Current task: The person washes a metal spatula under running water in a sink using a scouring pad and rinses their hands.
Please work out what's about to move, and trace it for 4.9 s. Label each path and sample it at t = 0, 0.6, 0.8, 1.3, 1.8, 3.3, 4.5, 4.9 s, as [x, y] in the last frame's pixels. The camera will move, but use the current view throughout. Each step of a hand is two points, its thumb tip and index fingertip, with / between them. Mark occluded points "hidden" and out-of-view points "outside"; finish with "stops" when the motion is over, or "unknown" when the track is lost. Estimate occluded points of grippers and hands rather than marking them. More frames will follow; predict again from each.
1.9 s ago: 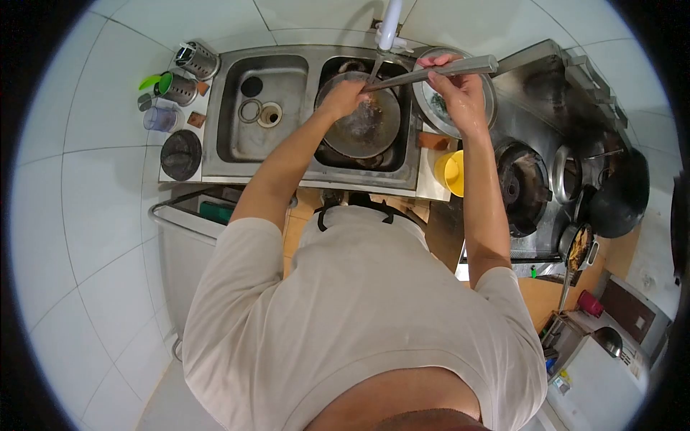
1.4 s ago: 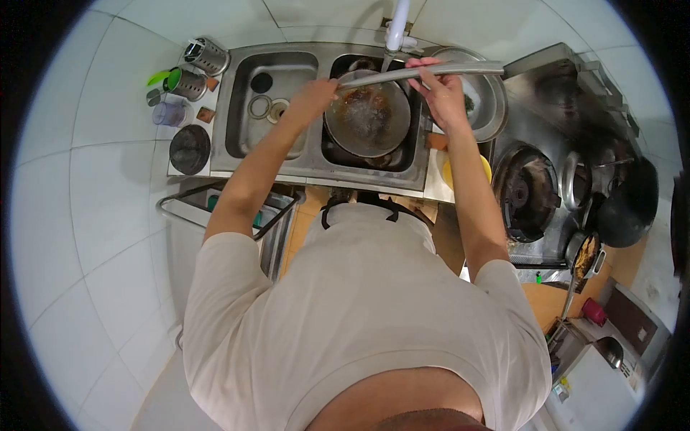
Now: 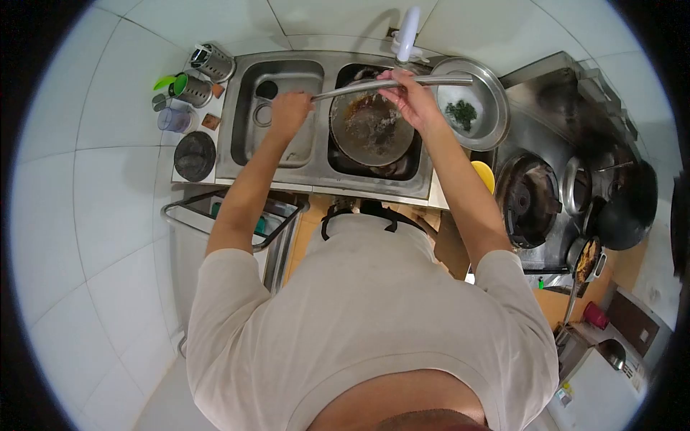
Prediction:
long-handled metal spatula: [372, 85] [458, 76] [477, 82] [510, 105] [506, 119] [502, 142] [384, 176] [344, 173]
left hand: [313, 107]/[307, 101] [406, 91]/[402, 82] [401, 96]/[402, 80] [406, 83]/[404, 91] [404, 83]/[393, 82] [392, 97]/[396, 97] [407, 141]/[410, 146] [388, 147]/[386, 141]
right hand: [397, 74]/[394, 72] [466, 71]/[469, 67] [484, 81]/[489, 76] [531, 117]/[535, 113] [530, 141]/[538, 137] [521, 165]/[533, 168] [426, 186]/[428, 163] [455, 120]/[456, 106]

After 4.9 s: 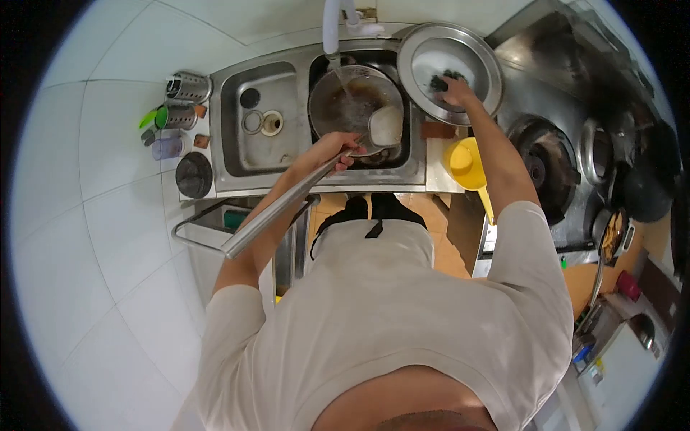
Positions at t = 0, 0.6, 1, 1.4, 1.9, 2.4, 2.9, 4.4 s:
long-handled metal spatula: [315, 178] [288, 182] [279, 176] [270, 173] [264, 169] [262, 161] [299, 156] [295, 165]
green scouring pad: [443, 82] [425, 77] [364, 109] [354, 108] [360, 96] [429, 65] [447, 94] [447, 94]
left hand: [354, 144]/[358, 135] [327, 149]/[336, 138] [330, 144]/[341, 130] [322, 142]/[334, 126] [305, 139]/[314, 119] [303, 122]/[312, 119] [320, 128]/[325, 133] [319, 123]/[323, 123]
right hand: [441, 93]/[442, 77] [443, 80]/[430, 68] [378, 106]/[366, 88] [354, 115]/[364, 96] [368, 100]/[361, 88] [429, 70]/[438, 53] [344, 86]/[350, 81] [320, 89]/[322, 94]

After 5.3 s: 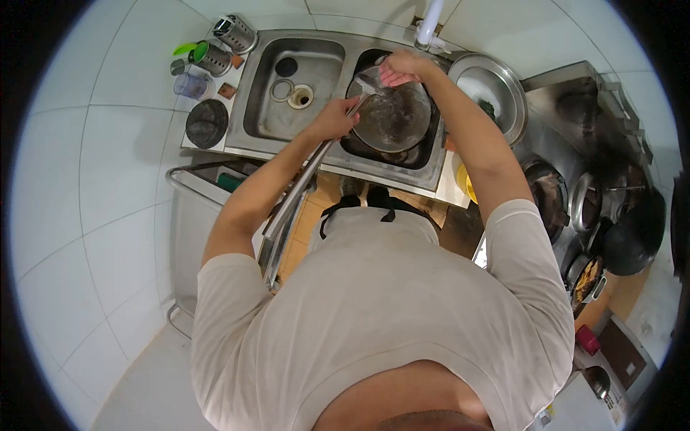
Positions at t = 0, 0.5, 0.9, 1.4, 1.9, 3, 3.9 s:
long-handled metal spatula: [321, 151] [325, 112] [289, 110] [294, 106] [290, 109] [287, 95] [277, 92]
left hand: [362, 119]/[362, 100] [341, 112]/[366, 92] [334, 100]/[365, 89] [337, 103]/[369, 92] [336, 99]/[358, 84] [336, 94]/[356, 81] [313, 86]/[320, 73]
right hand: [382, 65]/[381, 71] [382, 70]/[378, 65] [383, 75]/[383, 70] [383, 53]/[380, 59] [389, 55]/[398, 55] [377, 73]/[401, 59] [397, 84]/[405, 76]

